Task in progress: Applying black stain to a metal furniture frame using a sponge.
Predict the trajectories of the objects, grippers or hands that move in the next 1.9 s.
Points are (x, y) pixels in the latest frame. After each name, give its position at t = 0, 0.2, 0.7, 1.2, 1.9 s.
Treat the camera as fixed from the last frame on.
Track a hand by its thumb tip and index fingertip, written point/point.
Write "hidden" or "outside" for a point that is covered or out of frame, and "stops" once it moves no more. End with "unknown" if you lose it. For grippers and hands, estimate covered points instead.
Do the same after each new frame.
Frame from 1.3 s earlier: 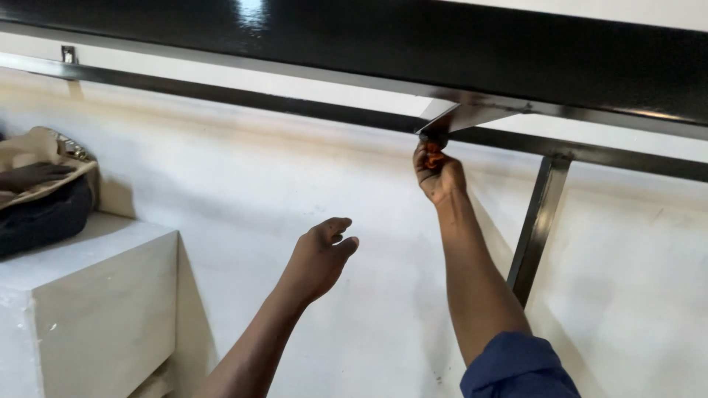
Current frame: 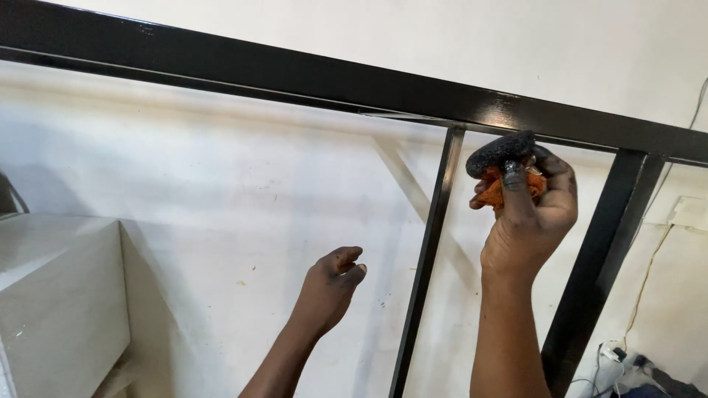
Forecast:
black-stained orange sponge: (506, 169) (541, 144) (591, 128) (631, 127) (249, 47)
left hand: (360, 267)/(357, 252) (353, 266)/(353, 250) (367, 262)/(368, 244) (432, 288)/(446, 271) (291, 241)/(311, 230)
right hand: (513, 161)/(529, 159) (542, 144)/(575, 147) (607, 128)/(609, 134) (632, 117)/(654, 136) (244, 39)/(265, 47)

